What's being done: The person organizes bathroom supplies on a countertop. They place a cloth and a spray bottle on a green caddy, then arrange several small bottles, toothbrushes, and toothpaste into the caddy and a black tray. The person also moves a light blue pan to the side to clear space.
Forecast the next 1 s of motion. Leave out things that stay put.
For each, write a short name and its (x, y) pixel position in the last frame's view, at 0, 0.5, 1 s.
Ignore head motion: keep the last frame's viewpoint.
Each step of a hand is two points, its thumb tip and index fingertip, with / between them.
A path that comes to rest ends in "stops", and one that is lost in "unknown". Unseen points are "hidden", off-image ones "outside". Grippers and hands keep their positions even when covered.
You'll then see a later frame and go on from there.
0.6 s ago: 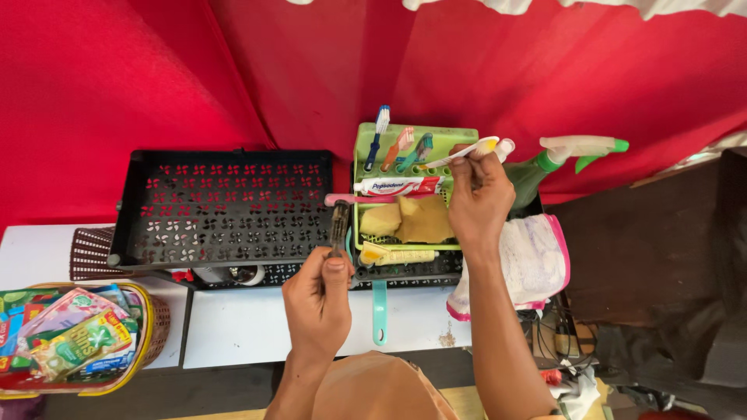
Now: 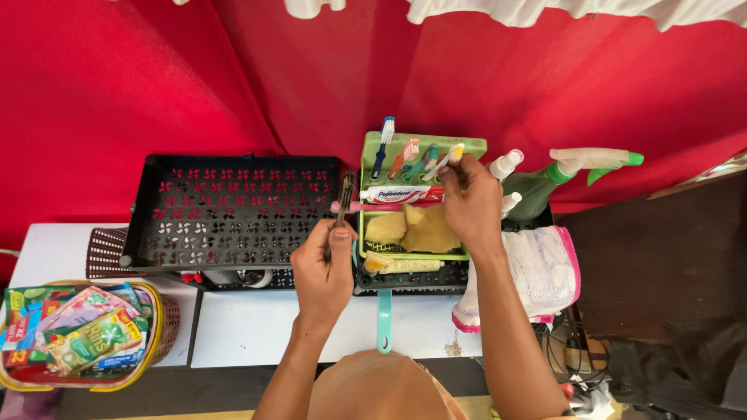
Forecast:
black toothbrush: (343, 207) (410, 199) (496, 221)
left hand: (345, 226)/(350, 239) (387, 224)/(403, 217) (457, 237)/(455, 213)
right hand: (445, 168)/(443, 165) (456, 216)/(459, 199) (466, 227)/(467, 213)

